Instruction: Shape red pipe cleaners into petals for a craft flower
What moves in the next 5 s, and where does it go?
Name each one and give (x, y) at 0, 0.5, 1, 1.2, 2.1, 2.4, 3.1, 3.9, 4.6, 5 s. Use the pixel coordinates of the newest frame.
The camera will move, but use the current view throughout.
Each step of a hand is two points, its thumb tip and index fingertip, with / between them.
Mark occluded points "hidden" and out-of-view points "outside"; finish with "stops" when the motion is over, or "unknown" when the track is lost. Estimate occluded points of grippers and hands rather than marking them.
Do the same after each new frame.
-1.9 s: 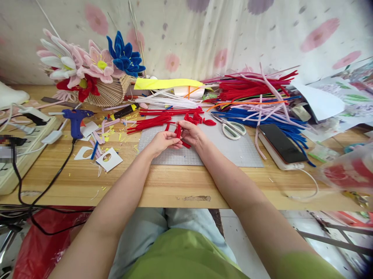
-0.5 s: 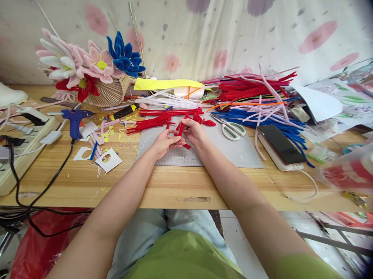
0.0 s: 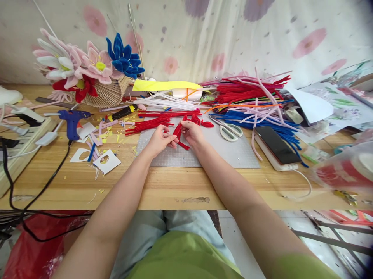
folded red pipe cleaner: (183, 146) (183, 146) (181, 138) (178, 138) (179, 132) (176, 132) (176, 132) hidden hidden hidden
pile of red pipe cleaner petals: (197, 120) (189, 122) (196, 120) (196, 120) (201, 117) (200, 119) (206, 122) stops
red pipe cleaner: hidden hidden hidden hidden hidden hidden hidden (167, 123) (169, 130) (169, 132)
left hand: (180, 135)/(168, 131) (168, 135)/(165, 128) (174, 138)/(173, 134) (180, 138)/(175, 128) (176, 136)/(180, 127) (162, 126)/(163, 121) (146, 110)/(149, 108) (164, 129)/(166, 129) (171, 139)/(171, 139) (172, 143)/(171, 143)
right hand: (179, 122)/(183, 123) (192, 119)/(194, 121) (183, 126)/(185, 130) (181, 128)/(183, 127) (197, 123)/(196, 118) (196, 122)/(194, 116) (195, 121)/(190, 116) (172, 126)/(173, 128) (165, 136)/(174, 136) (169, 135)/(170, 133)

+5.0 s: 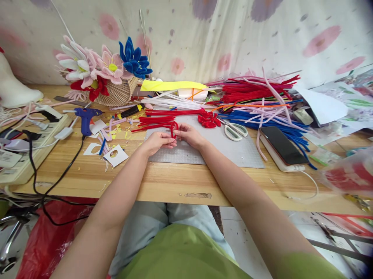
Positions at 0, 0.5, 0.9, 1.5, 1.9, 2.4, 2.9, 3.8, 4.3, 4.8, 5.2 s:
red pipe cleaner: hidden hidden hidden hidden hidden hidden (156, 126) (168, 123) (172, 124) (171, 123) (172, 130)
left hand: (176, 140)/(175, 140) (177, 141)/(179, 140) (181, 142)/(181, 141) (181, 142)/(179, 142) (178, 140)/(177, 134) (171, 135)/(170, 128) (149, 130)/(148, 130) (161, 124)/(162, 124) (168, 130)/(168, 119) (167, 127)/(169, 127) (173, 132)/(174, 133)
right hand: (174, 132)/(175, 130) (180, 124)/(177, 125) (179, 124)/(180, 125) (181, 125)/(183, 125) (180, 123)/(182, 125) (187, 122)/(187, 125) (175, 138)/(174, 133) (178, 125)/(176, 117) (184, 120)/(182, 119) (174, 122)/(173, 126) (172, 125)/(178, 127)

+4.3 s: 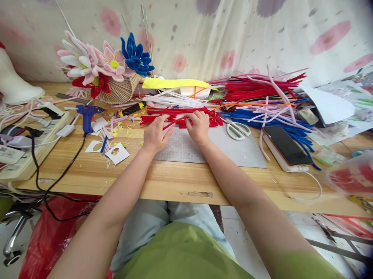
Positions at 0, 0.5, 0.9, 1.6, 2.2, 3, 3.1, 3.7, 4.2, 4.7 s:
red pipe cleaner: (174, 122) (173, 122) (174, 128) (173, 125) (178, 132) (179, 132) (180, 133) (179, 135) (180, 134) (181, 131)
left hand: (170, 128)/(170, 117) (169, 125)/(171, 125) (175, 130)/(176, 131) (180, 138)/(178, 134) (181, 141)/(181, 135) (184, 142)/(182, 133) (184, 143)/(181, 132) (185, 142)/(179, 134) (182, 141)/(178, 132) (180, 135)/(175, 129)
right hand: (186, 118)/(184, 117) (176, 120)/(175, 124) (174, 123)/(180, 125) (169, 130)/(178, 131) (178, 125)/(174, 125) (177, 124)/(178, 126) (178, 124)/(178, 126) (176, 125)/(181, 128) (177, 124)/(181, 127) (182, 121)/(186, 123)

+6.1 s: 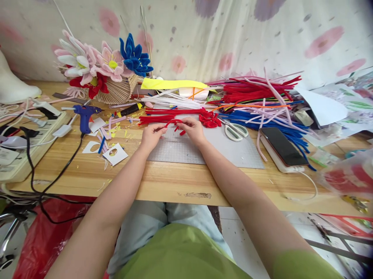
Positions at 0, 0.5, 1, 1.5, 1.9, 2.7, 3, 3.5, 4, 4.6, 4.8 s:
red pipe cleaner: (171, 122) (172, 128) (171, 127) (177, 129) (178, 128) (179, 131) (179, 132) (177, 132) (184, 131) (184, 131) hidden
left hand: (168, 128)/(167, 127) (176, 134)/(174, 135) (177, 137)/(175, 138) (177, 138)/(175, 138) (176, 136)/(176, 136) (181, 139)/(179, 138) (180, 141)/(173, 133) (178, 140)/(171, 132) (167, 127)/(160, 120) (149, 125)/(151, 122) (149, 124)/(151, 117)
right hand: (176, 123)/(177, 123) (172, 128)/(175, 126) (170, 130)/(174, 129) (181, 121)/(173, 121) (183, 121)/(176, 120) (180, 122)/(179, 123) (179, 124)/(179, 124) (179, 123)/(181, 125) (182, 125)/(184, 126) (187, 127)/(185, 125) (181, 133)/(177, 129)

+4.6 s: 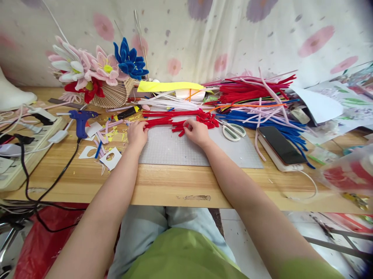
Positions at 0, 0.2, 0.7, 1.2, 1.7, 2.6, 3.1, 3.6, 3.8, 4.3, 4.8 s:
red pipe cleaner: (157, 122) (157, 123) (162, 123) (168, 127) (170, 131) (170, 132) (176, 136) stops
left hand: (147, 129)/(149, 125) (146, 128)/(148, 120) (158, 129)/(155, 124) (162, 129)/(163, 129) (170, 135)/(172, 134) (177, 143)/(175, 133) (180, 145)/(176, 128) (181, 147)/(176, 130) (181, 146)/(177, 130) (180, 146)/(175, 129) (182, 145)/(173, 130)
right hand: (185, 129)/(183, 127) (179, 135)/(174, 131) (175, 130)/(172, 118) (177, 124)/(175, 123) (170, 130)/(173, 132) (170, 131)/(172, 129) (174, 129)/(174, 131) (173, 128)/(177, 132) stops

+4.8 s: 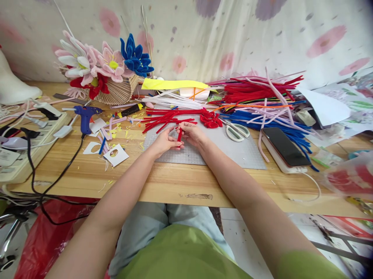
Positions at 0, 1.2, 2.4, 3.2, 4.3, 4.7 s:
red pipe cleaner: (180, 135) (186, 131) hidden hidden hidden hidden
red pipe cleaner: hidden (168, 112) (175, 126) (174, 129) (180, 131) (181, 131)
left hand: (185, 143)/(177, 127) (156, 127)/(158, 126) (174, 133)/(174, 133) (178, 138)/(178, 138) (183, 142)/(181, 142) (185, 141)/(183, 140)
right hand: (177, 125)/(181, 129) (196, 124)/(196, 122) (177, 123)/(180, 127) (175, 126)/(178, 129) (181, 123)/(174, 128) (180, 120)/(178, 126)

